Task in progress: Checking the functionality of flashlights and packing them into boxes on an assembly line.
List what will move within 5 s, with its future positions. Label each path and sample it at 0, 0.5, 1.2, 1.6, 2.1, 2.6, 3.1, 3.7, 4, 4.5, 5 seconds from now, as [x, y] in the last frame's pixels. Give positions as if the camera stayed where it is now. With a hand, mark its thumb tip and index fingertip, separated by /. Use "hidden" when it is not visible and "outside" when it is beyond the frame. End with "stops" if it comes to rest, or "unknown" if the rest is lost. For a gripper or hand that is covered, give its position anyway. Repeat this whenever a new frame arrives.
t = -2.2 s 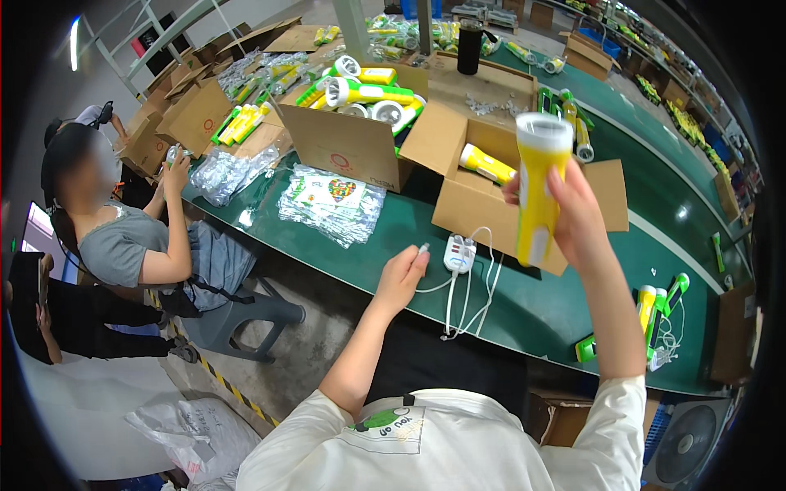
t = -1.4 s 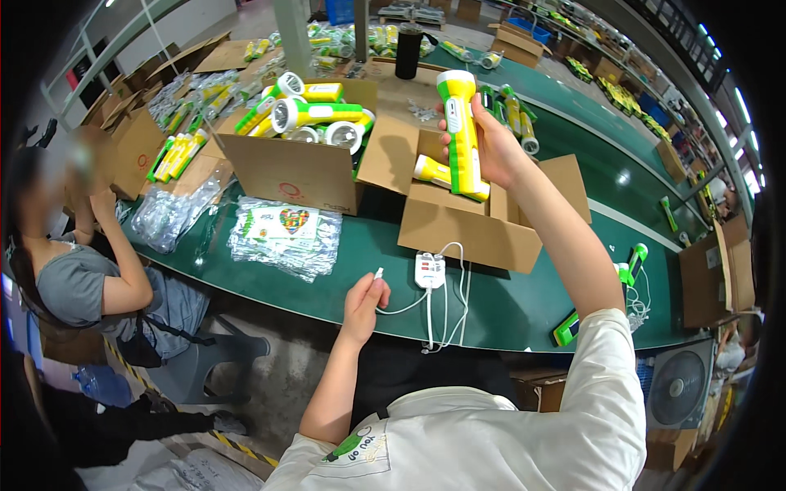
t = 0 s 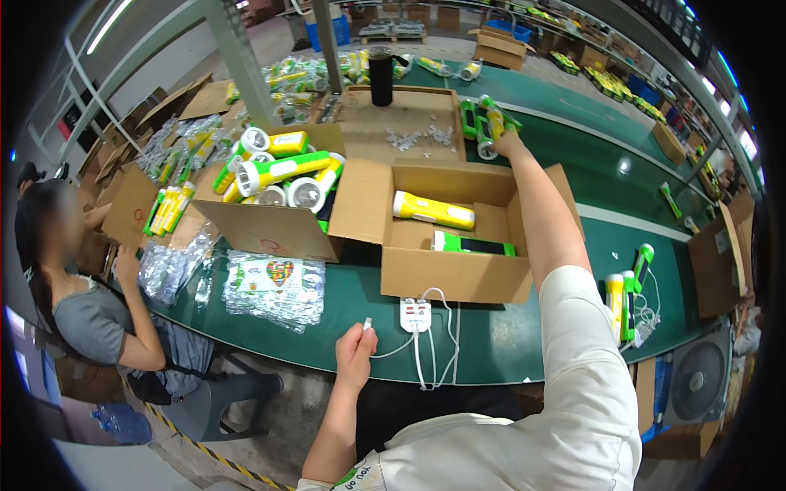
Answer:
yellow and green flashlight: [507, 123] [487, 118] [562, 336] [514, 405] [506, 385] [496, 388] [505, 383] [521, 371] [532, 361] [531, 389] [540, 361]
white charging cable: [393, 351] [398, 350] [388, 352] [381, 353] [381, 352] [379, 352] [383, 352] [393, 357] [457, 377] [460, 344] [431, 341]
left hand: [367, 329]/[368, 346] [376, 326]/[373, 341] [365, 328]/[367, 343] [355, 324]/[360, 340] [355, 323]/[362, 337] [351, 323]/[357, 338] [354, 324]/[361, 338] [368, 341]/[372, 351] [462, 385]/[448, 383] [493, 374]/[472, 360] [445, 349]/[442, 348]
right hand: [488, 145]/[496, 135] [472, 133]/[478, 125] [598, 251]/[545, 249] [525, 390]/[488, 390] [518, 367]/[489, 369] [508, 375]/[485, 361] [511, 359]/[490, 367] [540, 347]/[512, 344] [560, 339]/[533, 334] [511, 392]/[555, 359] [590, 356]/[571, 321]

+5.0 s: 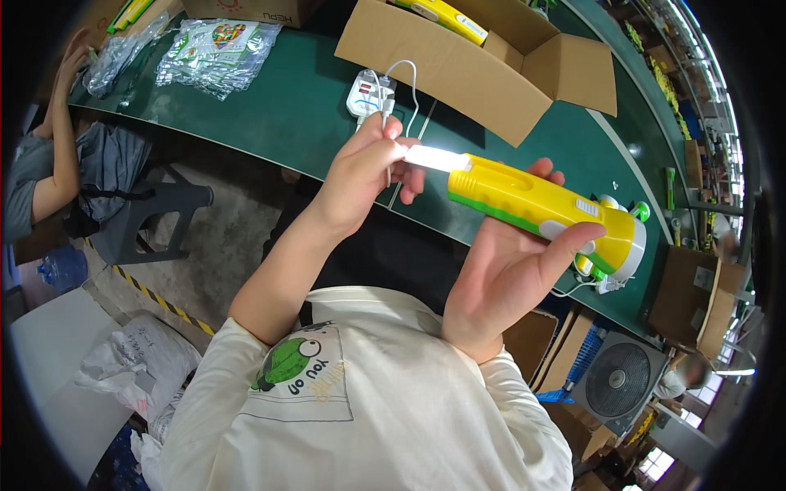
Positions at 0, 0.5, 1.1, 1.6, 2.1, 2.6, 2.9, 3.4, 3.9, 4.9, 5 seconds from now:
yellow and green flashlight: [540, 209] [496, 193] [451, 222] [439, 225] [429, 231] [434, 212] [513, 152] [479, 27] [479, 45] stops
yellow and green flashlight: hidden hidden hidden hidden hidden hidden [588, 16] [588, 16] [548, 11] [639, 59] [641, 82]
white charging cable: [386, 123] [429, 150] [420, 152] [413, 154] [409, 167] [418, 130] [333, 157] [330, 157] [341, 155] [349, 150] [347, 150]
left hand: [402, 141]/[397, 139] [453, 208]/[419, 175] [433, 192]/[413, 221] [418, 198]/[396, 222] [410, 205]/[398, 225] [407, 178]/[390, 197] [314, 104]/[322, 134] [313, 106]/[319, 136] [339, 117]/[324, 137] [343, 108]/[332, 127] [342, 107]/[333, 128]
right hand: [606, 244]/[586, 188] [553, 204]/[524, 156] [503, 197]/[435, 189] [483, 195]/[417, 209] [466, 199]/[418, 202] [471, 177]/[424, 191] [543, 130]/[514, 118] [460, 21]/[468, 17] [551, 17]/[562, 20] [687, 53]/[665, 34] [684, 68]/[656, 46]

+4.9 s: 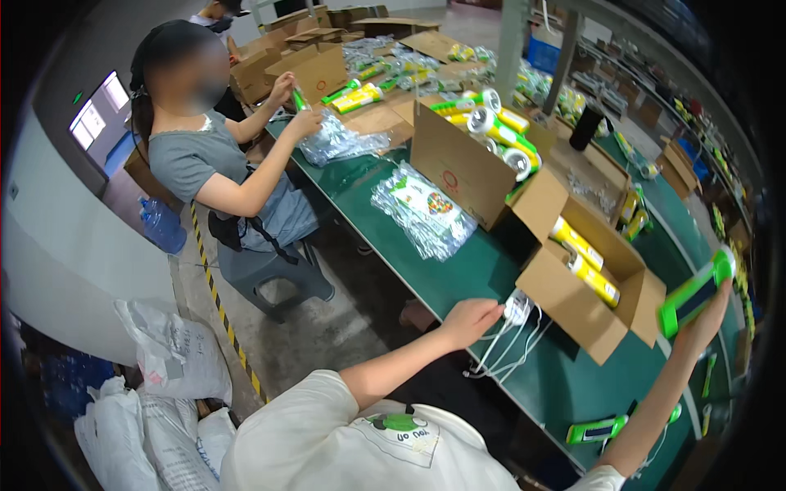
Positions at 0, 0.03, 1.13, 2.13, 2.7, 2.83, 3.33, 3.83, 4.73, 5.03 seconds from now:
yellow and green flashlight: [696, 292] [691, 314] [551, 412] [562, 421] [568, 400] [576, 401] [563, 406] [579, 402] [552, 398] [541, 400]
white charging cable: [491, 336] [490, 336] [475, 333] [485, 335] [530, 376] [532, 371] [530, 358] [515, 345] [533, 368] [539, 356]
left hand: [501, 308]/[486, 316] [501, 308]/[487, 316] [489, 297]/[479, 314] [491, 313]/[480, 325] [516, 411]/[512, 397] [527, 408]/[515, 390] [519, 390]/[532, 375] [504, 376]/[508, 367] [528, 399]/[528, 384] [533, 385]/[521, 391]
right hand: [727, 280]/[718, 265] [719, 298]/[707, 282] [558, 405]/[541, 391] [571, 406]/[556, 400] [584, 401]/[571, 382] [580, 404]/[572, 383] [542, 406]/[574, 393] [592, 406]/[584, 390] [560, 396]/[547, 378] [556, 395]/[537, 381]

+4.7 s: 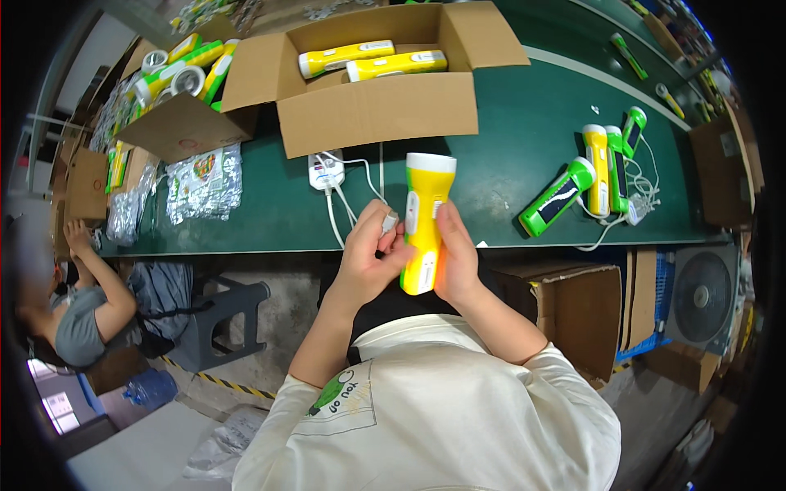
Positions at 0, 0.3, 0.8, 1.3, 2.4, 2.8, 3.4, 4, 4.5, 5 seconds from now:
yellow and green flashlight: [425, 223] [426, 233] [426, 242] [426, 246] [421, 245] [439, 223] [424, 45] [370, 65] stops
yellow and green flashlight: hidden hidden hidden hidden outside outside outside [413, 6] outside [485, 197]
white charging cable: [384, 209] [371, 195] [375, 206] [370, 205] [367, 199] [371, 204] [322, 232] [325, 235] [332, 232] [323, 231]
left hand: [414, 242]/[400, 227] [394, 228]/[394, 243] [389, 240]/[377, 250] [387, 237]/[386, 249] [387, 232]/[389, 251] [368, 227]/[371, 243] [284, 194]/[297, 217] [302, 200]/[313, 222] [306, 201]/[316, 224] [294, 197]/[303, 220]
right hand: [448, 205]/[417, 199] [442, 208]/[409, 213] [434, 219]/[404, 223] [436, 217]/[405, 233] [429, 216]/[402, 227] [452, 186]/[425, 208] [422, 37]/[419, 30] outside outside [508, 158]/[467, 175]

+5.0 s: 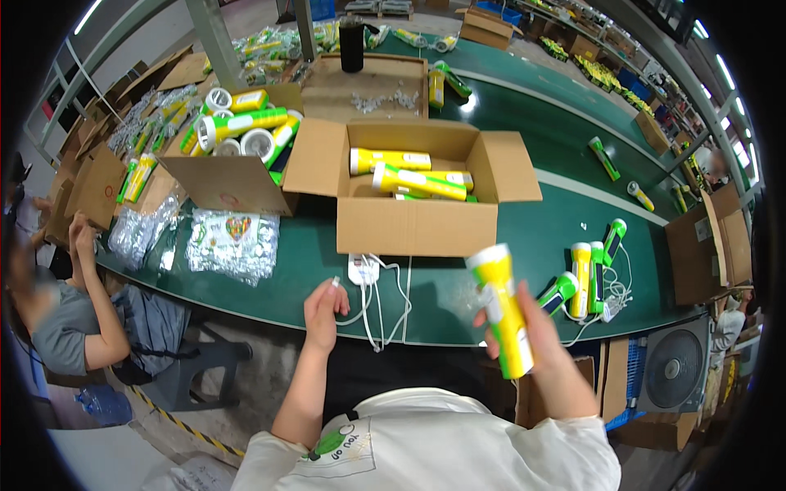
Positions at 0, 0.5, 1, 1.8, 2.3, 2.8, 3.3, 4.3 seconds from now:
yellow and green flashlight: [501, 311] [465, 344] [470, 335] [482, 314] [500, 314] [489, 297] [489, 297] [443, 317]
white charging cable: [351, 319] [349, 319] [350, 320] [412, 304] [371, 293] [359, 299] [360, 298] [406, 298]
left hand: [330, 284]/[333, 306] [322, 281]/[328, 302] [326, 285]/[331, 306] [449, 337]/[423, 318] [400, 315]/[390, 308] [379, 309]/[374, 302] [383, 304]/[375, 303] [413, 316]/[416, 332]
right hand: [519, 281]/[486, 291] [484, 323]/[455, 329] [485, 305]/[459, 318] [500, 324]/[494, 291] [529, 324]/[516, 287] [530, 300]/[506, 278] [532, 299]/[509, 276] [472, 291]/[424, 305]

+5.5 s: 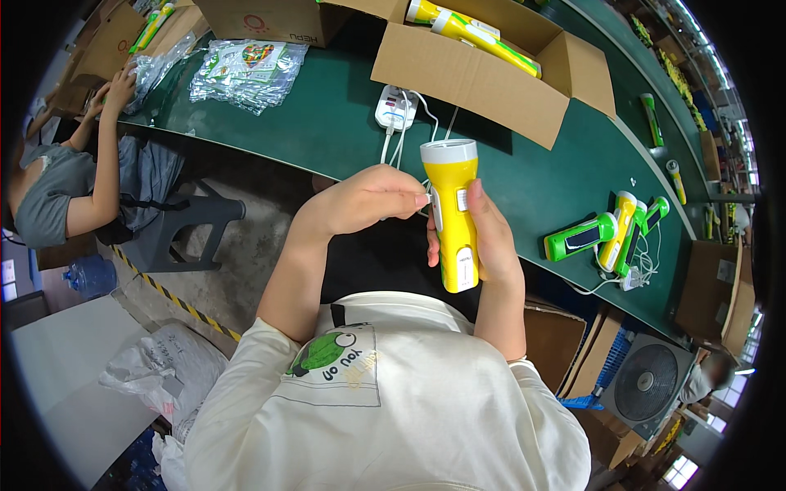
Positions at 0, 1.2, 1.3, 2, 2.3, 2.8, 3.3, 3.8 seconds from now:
yellow and green flashlight: [454, 216] [572, 155] [572, 144] [562, 33] [519, 32] [513, 40] stops
yellow and green flashlight: outside outside outside outside outside outside outside [559, 161]
white charging cable: [426, 187] [351, 158] [350, 160] [353, 159] [350, 160] [366, 168] [372, 173] [333, 151]
left hand: [425, 200]/[399, 214] [326, 95]/[330, 124] [327, 98]/[330, 126] [318, 99]/[324, 129] [318, 102]/[324, 133] [341, 115]/[343, 146] [357, 131]/[353, 153] [324, 94]/[325, 120]
right hand: [485, 178]/[433, 199] [608, 133]/[553, 134] [602, 121]/[552, 124] [568, 13]/[548, 22] [497, 20]/[507, 27] outside outside [570, 154]/[555, 125]

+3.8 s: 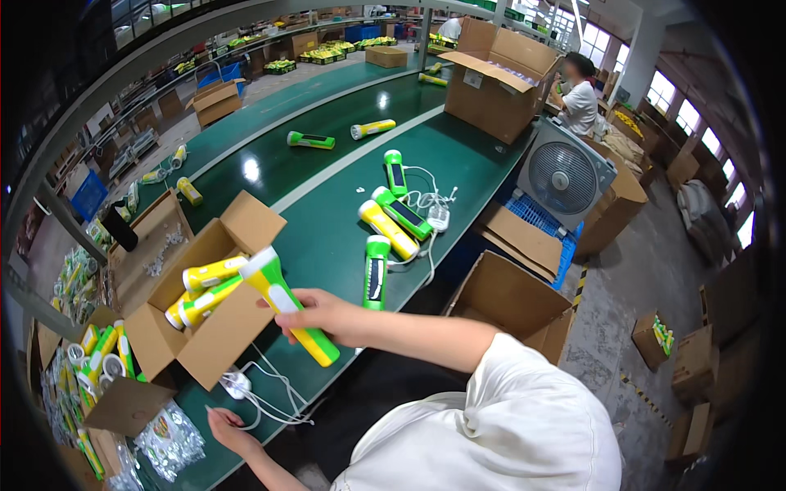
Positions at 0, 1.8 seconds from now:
yellow and green flashlight: [290, 307] [334, 326]
white charging cable: [250, 425] [287, 394]
left hand: [209, 409]/[228, 418] [281, 390]/[266, 388]
right hand: [277, 312]/[267, 297] [351, 302]/[329, 314]

